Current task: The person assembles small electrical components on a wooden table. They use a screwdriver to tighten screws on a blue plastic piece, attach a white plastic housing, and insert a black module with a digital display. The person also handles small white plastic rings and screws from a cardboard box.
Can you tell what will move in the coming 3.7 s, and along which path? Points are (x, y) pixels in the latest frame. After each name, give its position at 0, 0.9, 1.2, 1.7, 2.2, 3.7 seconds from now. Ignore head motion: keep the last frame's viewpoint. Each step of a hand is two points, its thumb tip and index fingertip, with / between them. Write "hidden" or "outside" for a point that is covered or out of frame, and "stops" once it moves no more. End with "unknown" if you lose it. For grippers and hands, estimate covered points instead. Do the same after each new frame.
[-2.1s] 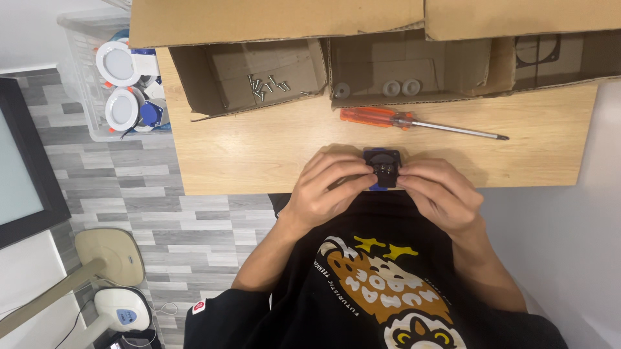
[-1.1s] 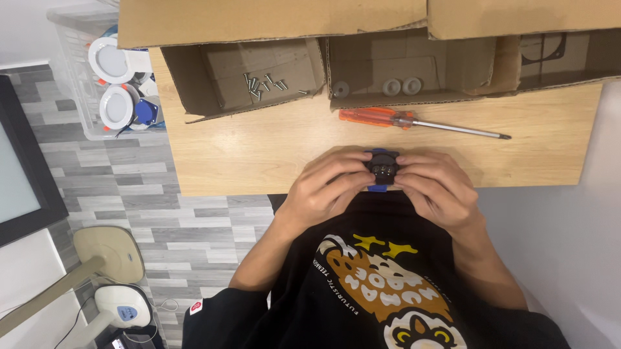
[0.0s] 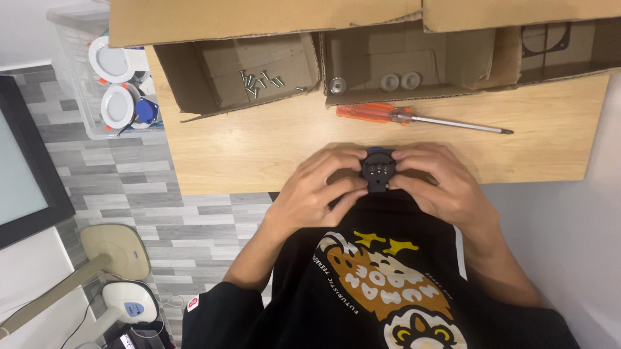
left hand: (369, 190)/(363, 188) (379, 186)/(366, 169) (378, 186)/(364, 170) (377, 187)/(360, 170) (374, 189)/(356, 166) (376, 190)/(356, 166)
right hand: (391, 175)/(388, 178) (388, 176)/(386, 183) (388, 178)/(386, 184) (391, 157)/(388, 152) stops

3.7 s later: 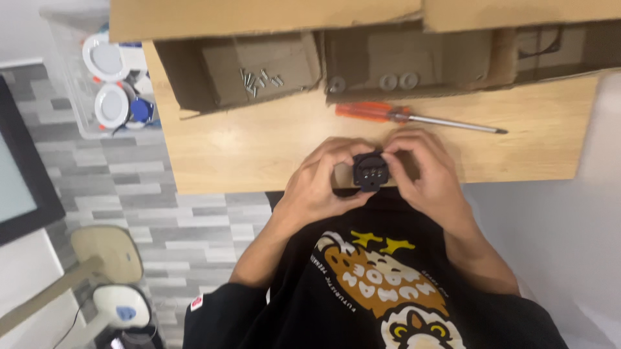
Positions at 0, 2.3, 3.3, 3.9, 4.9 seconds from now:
blue and black socket module: (370, 171) (358, 164) (340, 153) (341, 154) (384, 167)
white plastic housing: hidden hidden (395, 156) (382, 163) (385, 166)
left hand: (376, 187)/(356, 163) (365, 186)/(343, 145) (357, 175)/(328, 128) (356, 177)/(328, 124) (396, 198)/(391, 155)

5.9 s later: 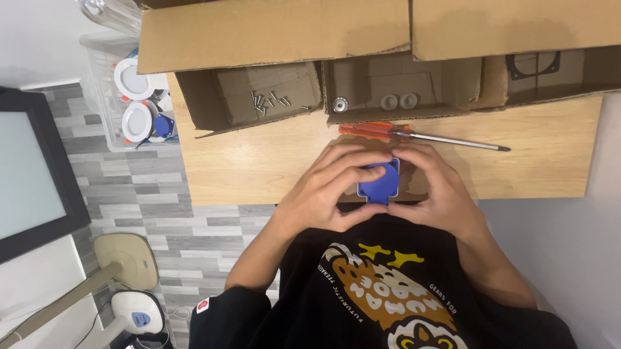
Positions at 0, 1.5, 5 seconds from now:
left hand: (390, 209)/(388, 172) (348, 160)/(354, 157) (346, 173)/(345, 169)
right hand: (378, 203)/(397, 149) (402, 128)/(397, 104) unknown

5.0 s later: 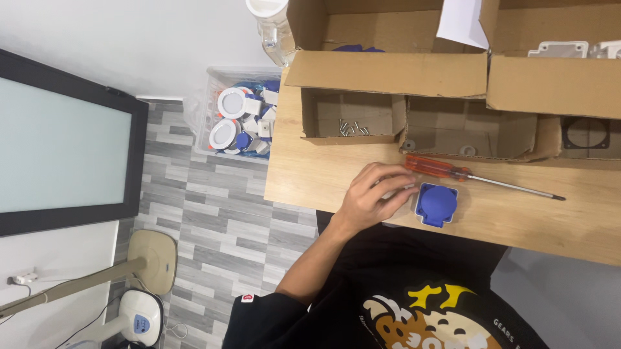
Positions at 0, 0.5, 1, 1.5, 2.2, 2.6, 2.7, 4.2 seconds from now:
small white plastic ring: hidden hidden (414, 191) (444, 201) (459, 214) (469, 218) (469, 217) (450, 218)
left hand: (415, 185)/(417, 178) (410, 184)/(409, 174) (420, 199)/(413, 192) (450, 210)/(443, 200) (464, 220)/(459, 212) (475, 217)/(472, 215) (471, 228)/(473, 212) (438, 220)/(439, 189)

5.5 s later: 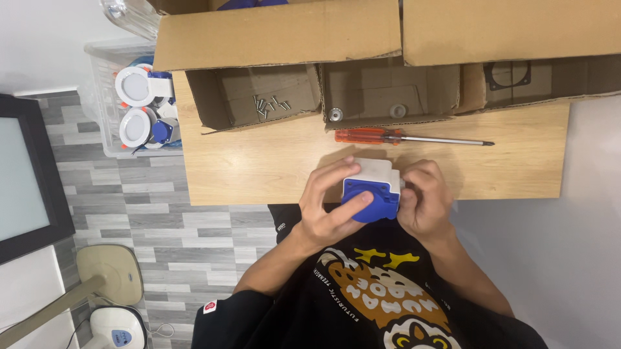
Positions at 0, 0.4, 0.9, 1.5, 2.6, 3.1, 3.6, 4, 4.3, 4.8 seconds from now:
blue and black socket module: (371, 201) (365, 194) (371, 225) (363, 283) (344, 232) (337, 206) (343, 184) (341, 168) (334, 162) (347, 176)
white plastic housing: (374, 176) (367, 184) (375, 197) (367, 258) (344, 232) (338, 203) (341, 179) (338, 165) (330, 161) (342, 172)
orange-handled screwdriver: (394, 137) (394, 137) (394, 137) (394, 137) (395, 139) (539, 142) (414, 99) (327, 88) (347, 117) (347, 92)
small metal screw: hidden hidden hidden hidden hidden hidden hidden hidden (253, 98) (233, 95)
left hand: (381, 206)/(374, 195) (381, 213)/(370, 179) (382, 216)/(378, 209) (379, 258)/(361, 235) (364, 221)/(345, 193) (364, 208)/(352, 186) (374, 201)/(362, 180) (381, 195)/(362, 165) (367, 188)/(365, 161) (377, 201)/(367, 174)
right hand: (408, 192)/(402, 176) (385, 211)/(392, 191) (397, 211)/(399, 206) (385, 245)/(389, 210) (378, 155)/(379, 139) (571, 179)/(564, 131) (438, 116)/(446, 88) (334, 110)/(346, 64) (398, 120)/(360, 100) (354, 108)/(397, 70)

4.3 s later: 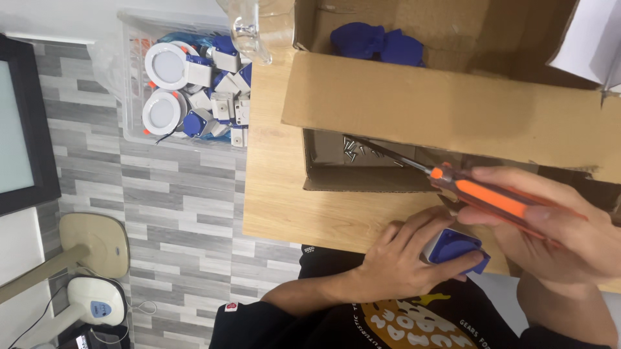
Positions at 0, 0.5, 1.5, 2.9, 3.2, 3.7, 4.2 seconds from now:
blue and black socket module: (459, 251) (460, 259) (481, 323) (490, 315) (481, 301) (490, 297) (493, 298)
white plastic housing: (447, 243) (452, 252) (474, 324) (480, 319) (460, 308) (469, 309) (470, 310)
orange-handled screwdriver: (444, 177) (485, 175) (606, 280) outside outside outside outside
small metal screw: (347, 139) (342, 144) (405, 221) (489, 291) (507, 299) (533, 317) (527, 312)
left hand: (475, 273)/(485, 250) (467, 276)/(480, 260) (398, 275)/(388, 256) (492, 313)/(499, 292) (442, 298)/(493, 295) (482, 298)/(504, 273) (476, 302)/(509, 275)
right hand: (531, 215)/(483, 176) (512, 210)/(618, 211) outside outside outside outside outside

